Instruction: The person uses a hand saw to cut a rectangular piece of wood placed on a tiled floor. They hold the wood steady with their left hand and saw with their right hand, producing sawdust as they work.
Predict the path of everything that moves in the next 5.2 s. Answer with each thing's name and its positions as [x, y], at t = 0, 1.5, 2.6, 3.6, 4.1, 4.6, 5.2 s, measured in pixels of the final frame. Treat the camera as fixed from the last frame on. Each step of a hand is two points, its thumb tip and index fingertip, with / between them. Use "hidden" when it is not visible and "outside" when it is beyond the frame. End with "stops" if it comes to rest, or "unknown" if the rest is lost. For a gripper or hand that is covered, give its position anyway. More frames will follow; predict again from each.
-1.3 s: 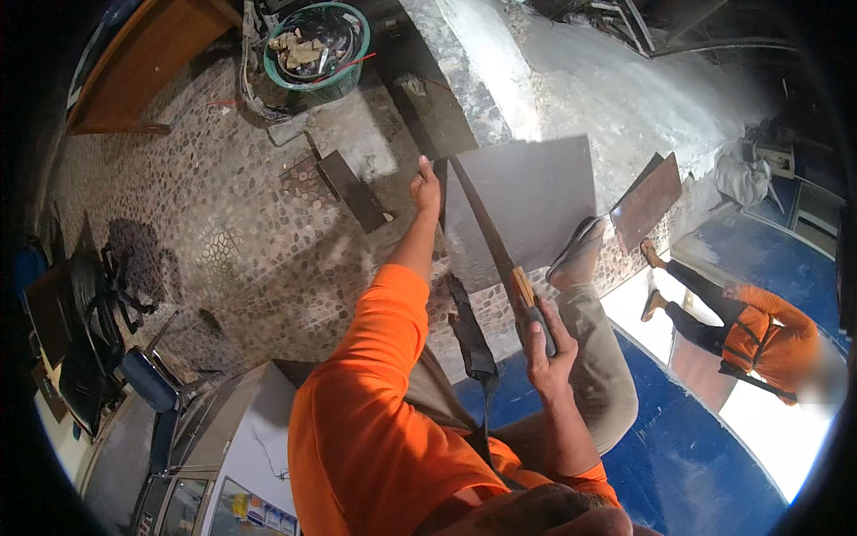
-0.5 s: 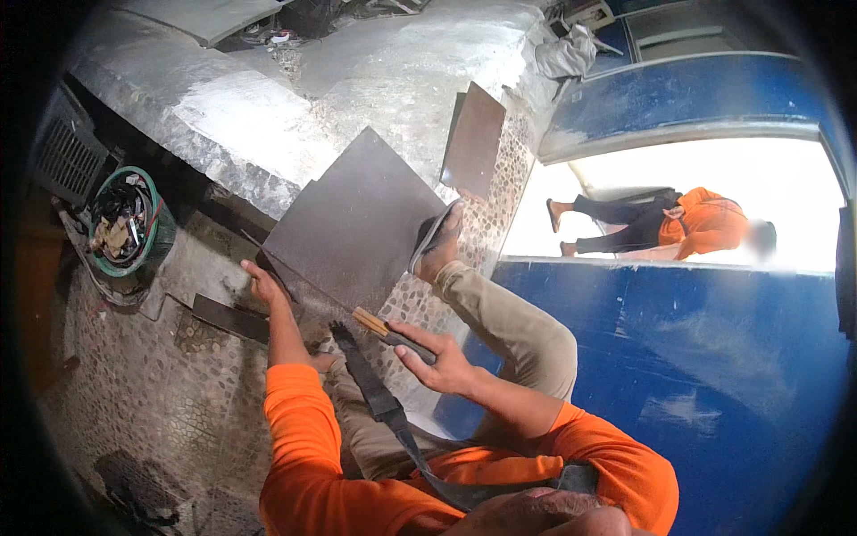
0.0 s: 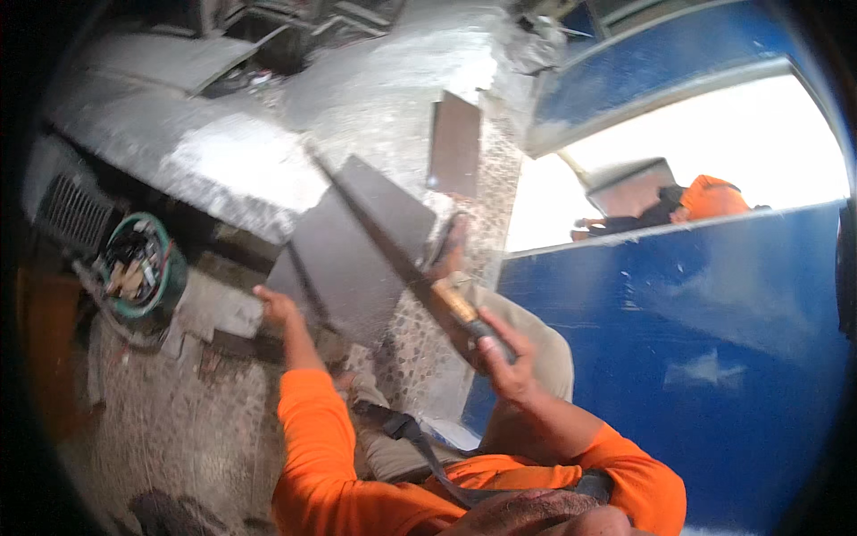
hand saw with wooden handle: [418, 279] [362, 311] [342, 302] [358, 306] [368, 312] [367, 314] [331, 293]
right hand: [484, 342]/[480, 311] [426, 332]/[415, 313] [387, 316]/[377, 296] [414, 322]/[403, 300] [423, 332]/[412, 314] [432, 334]/[421, 316] [373, 306]/[365, 289]

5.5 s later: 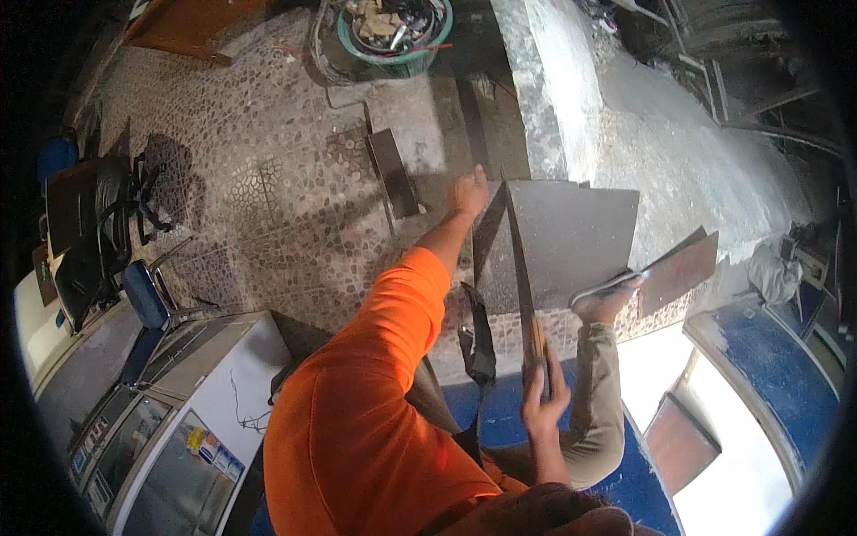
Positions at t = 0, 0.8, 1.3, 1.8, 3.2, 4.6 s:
hand saw with wooden handle: [526, 301] [527, 224] [528, 223] [530, 229] [530, 299] [532, 356]
right hand: [540, 368]/[548, 349] [536, 251]/[544, 234] [533, 251]/[543, 236] [536, 256]/[544, 239] [537, 345]/[545, 328] [544, 415]/[555, 395]

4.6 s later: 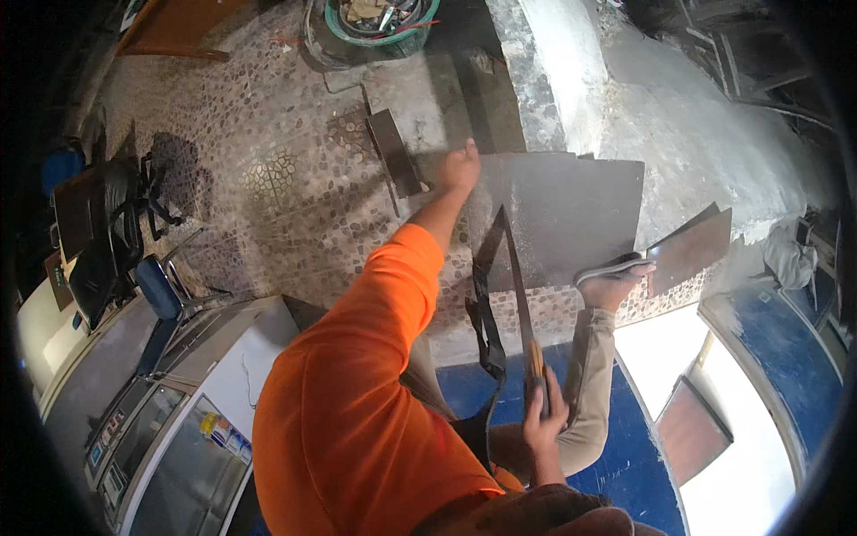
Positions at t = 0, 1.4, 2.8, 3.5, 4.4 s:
hand saw with wooden handle: [525, 324] [526, 258] [523, 337] [526, 325] [518, 297]
left hand: [472, 139]/[471, 157] [472, 160]/[450, 160] [471, 195]/[459, 213] [481, 207]/[472, 225] [472, 217]/[477, 250]
right hand: [538, 387]/[549, 365] [531, 282]/[540, 268] [531, 395]/[541, 376] [529, 360]/[540, 344] [516, 332]/[529, 316]

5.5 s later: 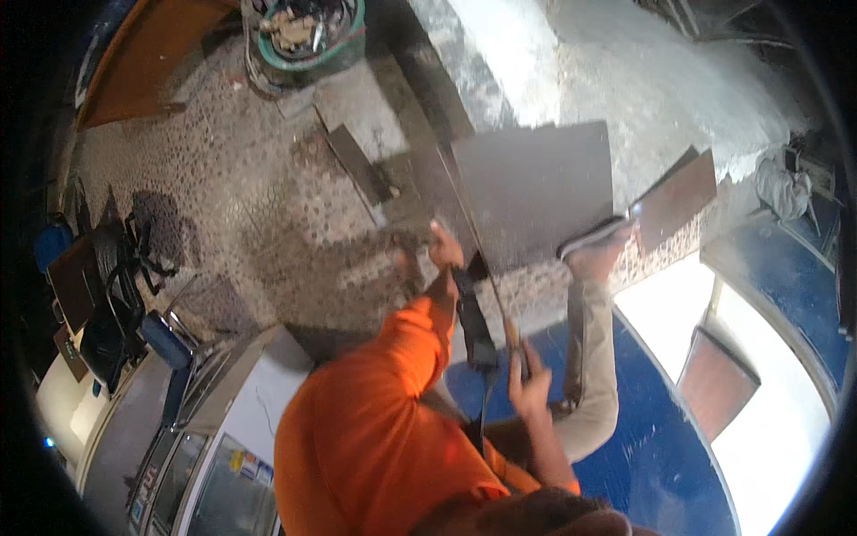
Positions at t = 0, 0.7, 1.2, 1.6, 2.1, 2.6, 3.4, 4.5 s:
hand saw with wooden handle: [495, 292] [482, 296] [484, 315] [496, 338] [491, 372] [484, 277] [497, 260] [459, 161]
large dark wooden board: [536, 196] [536, 196] [536, 196] [545, 211] [497, 203] [493, 216] [512, 202] [504, 183]
narrow dark wooden strip: [439, 204] [390, 184] [359, 164] stops
left hand: [435, 211]/[455, 239] [381, 191]/[398, 215] [431, 168]/[410, 175] [497, 169]/[484, 153] [454, 163]/[444, 146] [446, 161]/[425, 148] [450, 141]/[434, 144] [437, 144]/[427, 140]
right hand: [514, 358]/[525, 342] [508, 346]/[516, 331] [497, 348]/[506, 331] [518, 390]/[528, 375] [525, 460]/[537, 433] [505, 344]/[524, 317] [515, 328]/[529, 302] [476, 204]/[489, 182]

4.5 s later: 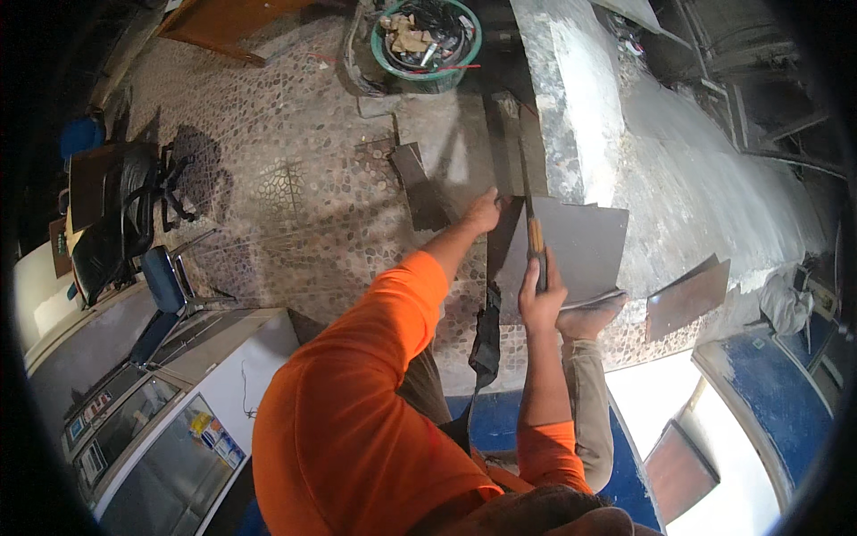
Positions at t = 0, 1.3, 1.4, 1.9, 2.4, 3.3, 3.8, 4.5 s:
hand saw with wooden handle: [530, 221] [542, 303] [535, 311] [536, 321] [536, 320] [535, 294] [533, 281] [535, 325]
left hand: [501, 195]/[491, 189] [520, 205]/[498, 201] [506, 199]/[482, 195] [511, 202]/[483, 196] [512, 202]/[484, 194] [508, 193]/[481, 185] [509, 204]/[481, 194] [507, 202]/[478, 196]
right hand: [536, 262]/[549, 246] [544, 360]/[557, 341] [541, 373]/[551, 355] [543, 388]/[556, 368] [542, 381]/[554, 361] [541, 345]/[555, 327] [539, 332]/[550, 316] [542, 390]/[552, 373]

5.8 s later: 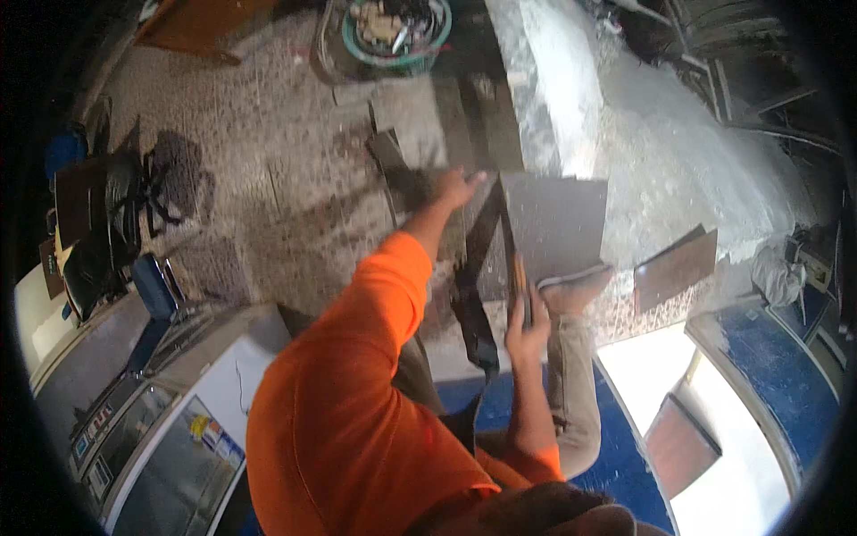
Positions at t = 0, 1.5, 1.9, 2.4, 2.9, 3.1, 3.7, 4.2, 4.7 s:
hand saw with wooden handle: [513, 257] [509, 261] [516, 246] [509, 252] [509, 262] [512, 324] [515, 354] stops
right hand: [520, 299]/[534, 283] [514, 304]/[526, 291] [519, 277]/[529, 263] [512, 287]/[522, 273] [512, 300]/[520, 287] [517, 380]/[531, 361] [522, 415]/[534, 397] [523, 415]/[534, 396] [520, 408]/[529, 391]

